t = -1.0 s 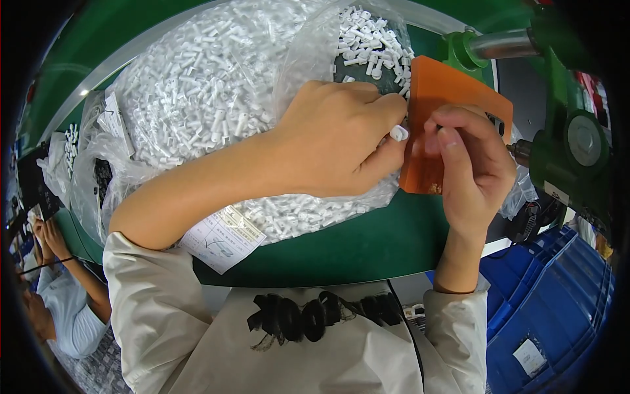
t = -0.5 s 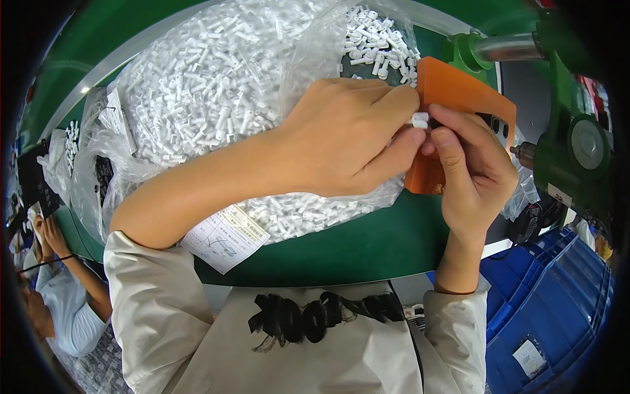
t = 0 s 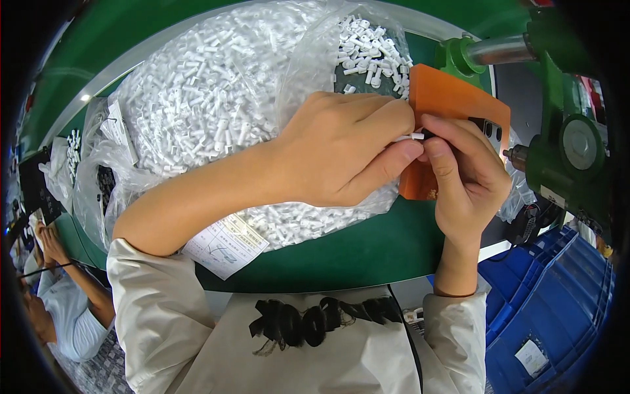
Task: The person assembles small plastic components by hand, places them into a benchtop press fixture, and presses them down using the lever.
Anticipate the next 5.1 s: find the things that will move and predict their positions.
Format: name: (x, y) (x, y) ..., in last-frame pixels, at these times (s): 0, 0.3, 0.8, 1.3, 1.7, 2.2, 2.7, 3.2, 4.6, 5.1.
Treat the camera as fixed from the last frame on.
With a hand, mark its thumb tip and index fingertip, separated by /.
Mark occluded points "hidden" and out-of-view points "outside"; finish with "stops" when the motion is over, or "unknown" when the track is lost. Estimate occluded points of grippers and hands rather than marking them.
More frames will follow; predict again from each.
left hand: (402, 149)/(395, 134) (399, 145)/(402, 127) (406, 140)/(412, 120) (406, 139)/(419, 119) (403, 133)/(416, 115) (401, 132)/(416, 115) (403, 136)/(419, 121) (402, 136)/(421, 119) (405, 144)/(420, 120) (404, 147)/(416, 122)
right hand: (423, 143)/(423, 120) (423, 143)/(422, 120) (428, 145)/(432, 120) (427, 153)/(440, 130) (428, 148)/(438, 131) (428, 148)/(437, 130) (425, 151)/(438, 130) (423, 152)/(434, 131) stops

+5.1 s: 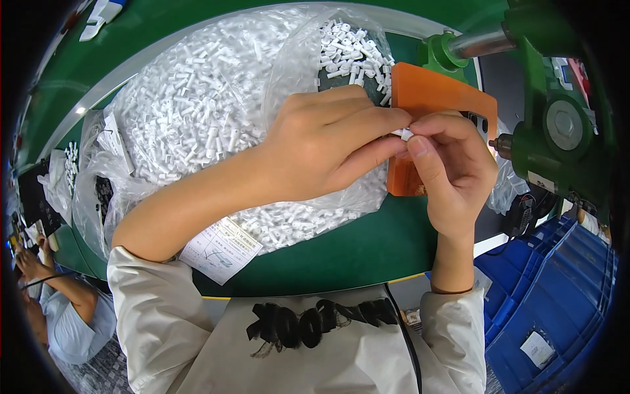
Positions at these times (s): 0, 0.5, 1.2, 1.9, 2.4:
small white plastic component: (405, 134) (402, 134) (402, 127) (395, 125) (396, 129)
left hand: (389, 144)/(398, 118) (385, 142)/(396, 119) (383, 134)/(399, 108) (380, 132)/(394, 112) (387, 139)/(394, 118)

